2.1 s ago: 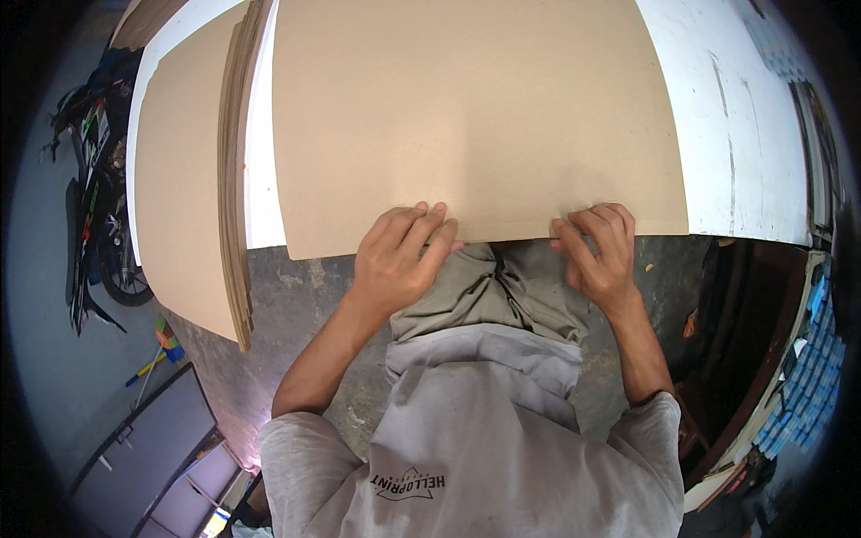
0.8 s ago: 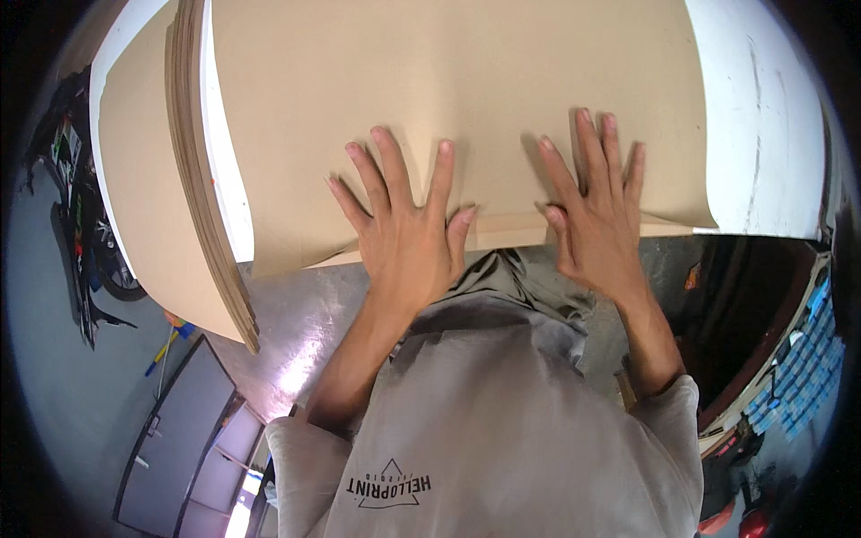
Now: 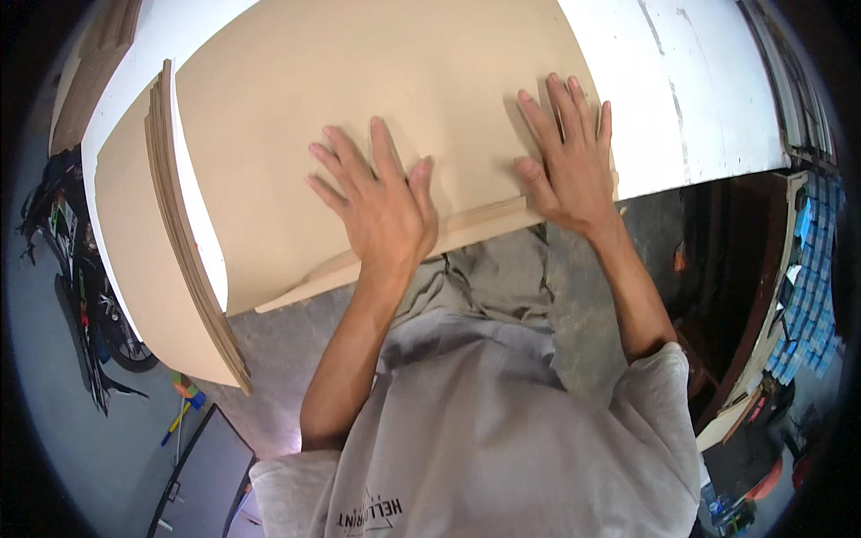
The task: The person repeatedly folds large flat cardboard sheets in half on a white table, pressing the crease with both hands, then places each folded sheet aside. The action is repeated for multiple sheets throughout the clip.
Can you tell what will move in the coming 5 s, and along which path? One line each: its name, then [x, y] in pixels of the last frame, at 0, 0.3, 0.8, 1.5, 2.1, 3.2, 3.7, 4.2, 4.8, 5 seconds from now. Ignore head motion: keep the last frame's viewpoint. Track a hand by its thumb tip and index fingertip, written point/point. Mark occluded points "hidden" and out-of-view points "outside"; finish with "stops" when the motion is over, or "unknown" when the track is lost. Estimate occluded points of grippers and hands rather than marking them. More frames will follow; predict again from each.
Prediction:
brown cardboard sheet: [397, 114] [377, 108] [350, 107] [341, 108] [323, 138] [319, 124] [341, 111] [342, 119] [342, 110] [335, 110]
left hand: [420, 163]/[372, 121] [420, 157]/[374, 117] [340, 227]/[299, 195] [264, 216]/[230, 190] [287, 293]/[279, 287] [272, 256]/[232, 234] [268, 203]/[237, 185] [304, 181]/[271, 172] [320, 165]/[289, 156] [293, 179]/[267, 167]
right hand: [510, 161]/[517, 100] [437, 154]/[447, 95] [438, 147]/[449, 85] [442, 147]/[451, 86] [440, 212]/[435, 171] [431, 207]/[452, 193] [344, 196]/[357, 142] [322, 183]/[321, 144] [354, 160]/[338, 137] [340, 175]/[331, 147]

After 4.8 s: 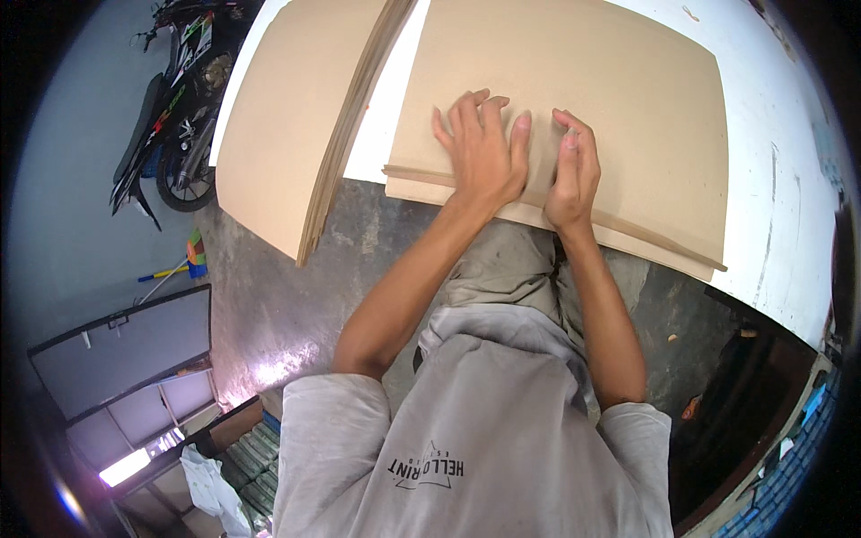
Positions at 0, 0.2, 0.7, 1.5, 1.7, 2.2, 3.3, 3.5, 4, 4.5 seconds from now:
brown cardboard sheet: [572, 101] [569, 97] [555, 100] [535, 103] [532, 75] [547, 138] [195, 11] [171, 39] [299, 94] [305, 90]
stack of brown cardboard sheets: hidden hidden hidden hidden [570, 101] [570, 101] [570, 101] [570, 101] [570, 101] [579, 121]
left hand: [527, 126]/[503, 104] [505, 119]/[481, 98] [446, 161]/[441, 141] [470, 197]/[465, 175] [464, 154]/[461, 126] [466, 103]/[460, 79] unknown
right hand: [564, 137]/[554, 117] [546, 140]/[544, 119] [515, 211]/[514, 195] [516, 215]/[517, 189] [554, 172]/[553, 147] [628, 145]/[631, 131] [741, 297]/[753, 286] [702, 287]/[709, 277] [672, 276]/[683, 263] [690, 285]/[709, 266]

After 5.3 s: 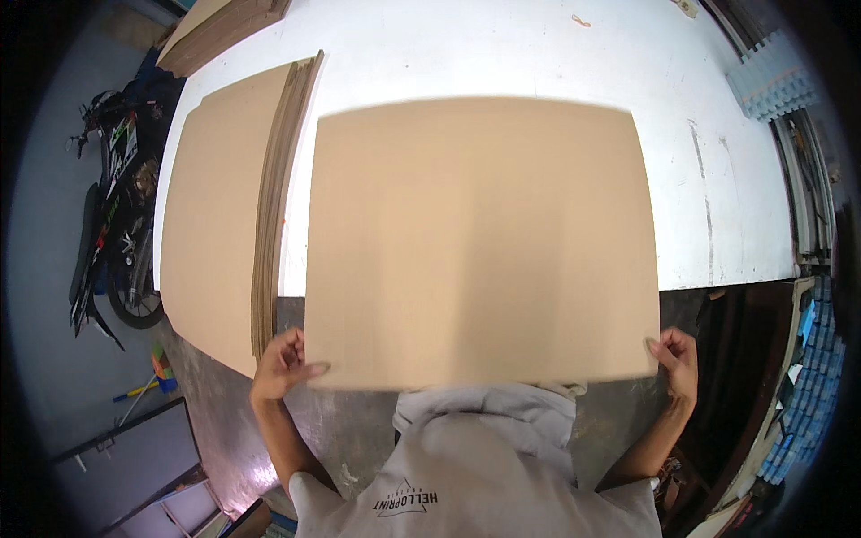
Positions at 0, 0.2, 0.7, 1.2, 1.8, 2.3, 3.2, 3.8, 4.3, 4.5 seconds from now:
stack of brown cardboard sheets: [482, 239] [482, 272] [496, 76] [496, 42] [486, 160] [482, 170] [485, 189] [479, 177] hidden hidden
left hand: [318, 359]/[318, 331] [311, 324]/[328, 307] [285, 239]/[270, 211] [326, 200]/[311, 189] [350, 198]/[341, 190] [345, 205]/[334, 200] [471, 305]/[475, 286] [471, 293]/[476, 272] [470, 298]/[475, 280] [467, 299]/[474, 281]
right hand: [649, 338]/[646, 331] [640, 316]/[626, 301] [724, 246]/[722, 227] [675, 223]/[685, 209] [623, 191]/[641, 187] [527, 305]/[531, 279] [525, 299]/[526, 284] [532, 289]/[532, 273] [532, 296]/[530, 281] [533, 297]/[531, 285]

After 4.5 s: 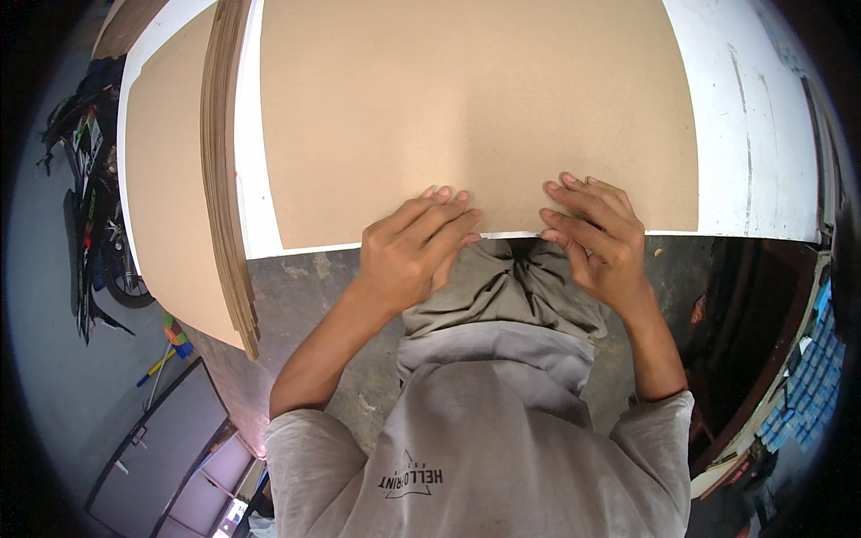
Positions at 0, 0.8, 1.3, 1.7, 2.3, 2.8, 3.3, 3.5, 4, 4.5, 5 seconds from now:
brown cardboard sheet: [476, 100] [476, 102] [483, 101] [481, 107] [470, 103] [479, 83] [486, 74] [490, 78] [494, 68] [460, 57] [457, 58]
left hand: [468, 235]/[474, 215] [430, 231]/[433, 217] [397, 236]/[401, 221] [401, 227]/[400, 225] [449, 223]/[416, 146] [451, 202]/[425, 124] [478, 130]/[423, 79] [479, 132]/[426, 79] [465, 125]/[421, 77] [376, 171]/[331, 130] [352, 138]/[319, 100]
right hand: [549, 231]/[547, 217] [550, 226]/[552, 214] [595, 226]/[599, 216] [606, 233]/[603, 220] [581, 214]/[590, 159] [503, 163]/[509, 98] [516, 170]/[531, 109] [612, 160]/[637, 109] [547, 135]/[574, 81] [483, 131]/[515, 74] [484, 129]/[515, 72]

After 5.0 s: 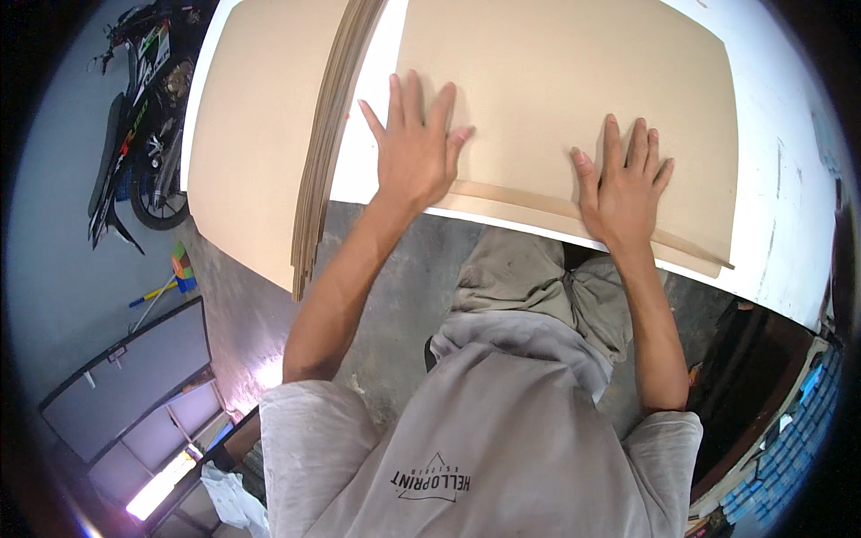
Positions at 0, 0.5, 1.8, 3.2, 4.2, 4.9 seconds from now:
brown cardboard sheet: [576, 91] [582, 92] [596, 107] [597, 70] [204, 119] [265, 94]
left hand: [470, 124]/[446, 81] [520, 125]/[490, 85] [512, 138]/[496, 106] [592, 187]/[585, 183] [270, 108]/[269, 107] [537, 230]/[545, 207]
right hand: [579, 155]/[613, 118] [546, 139]/[571, 110] [712, 186]/[724, 168] [688, 300]/[710, 294] [659, 298]/[660, 291] [634, 250]/[638, 232]

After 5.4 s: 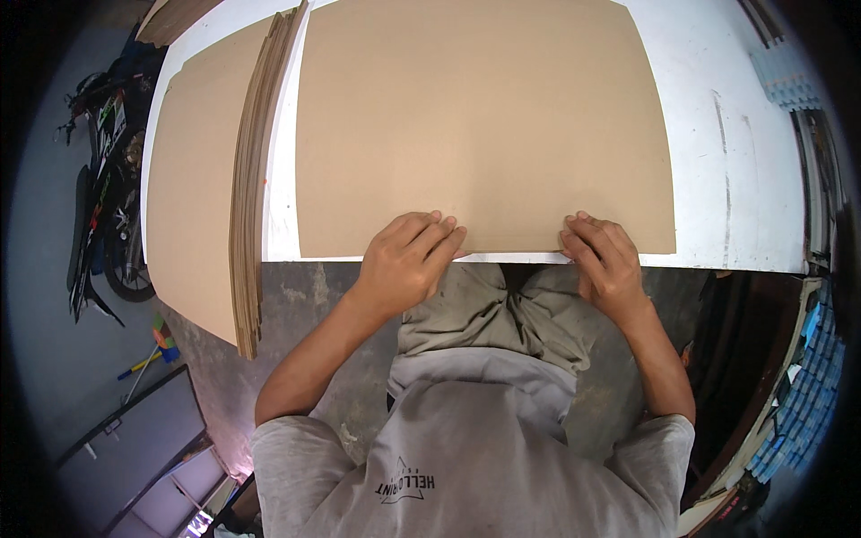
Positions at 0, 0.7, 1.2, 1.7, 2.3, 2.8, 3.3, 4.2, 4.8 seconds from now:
brown cardboard sheet: [484, 121] [482, 127] [479, 136] [483, 131] [486, 136] [480, 119] [477, 95] [483, 102] [480, 106]
left hand: [456, 254]/[458, 230] [455, 256]/[458, 240] [460, 246]/[461, 217] [497, 212]/[488, 146] [502, 188]/[481, 132] [509, 181]/[484, 126] [506, 177]/[487, 134] [353, 167]/[324, 136] [438, 158]/[385, 125]
right hand: [574, 250]/[569, 236] [545, 258]/[542, 246] [545, 248]/[540, 229] [514, 230]/[514, 167] [587, 199]/[603, 147] [607, 172]/[622, 127] [515, 161]/[531, 108] [504, 164]/[519, 119] [501, 166]/[516, 121]

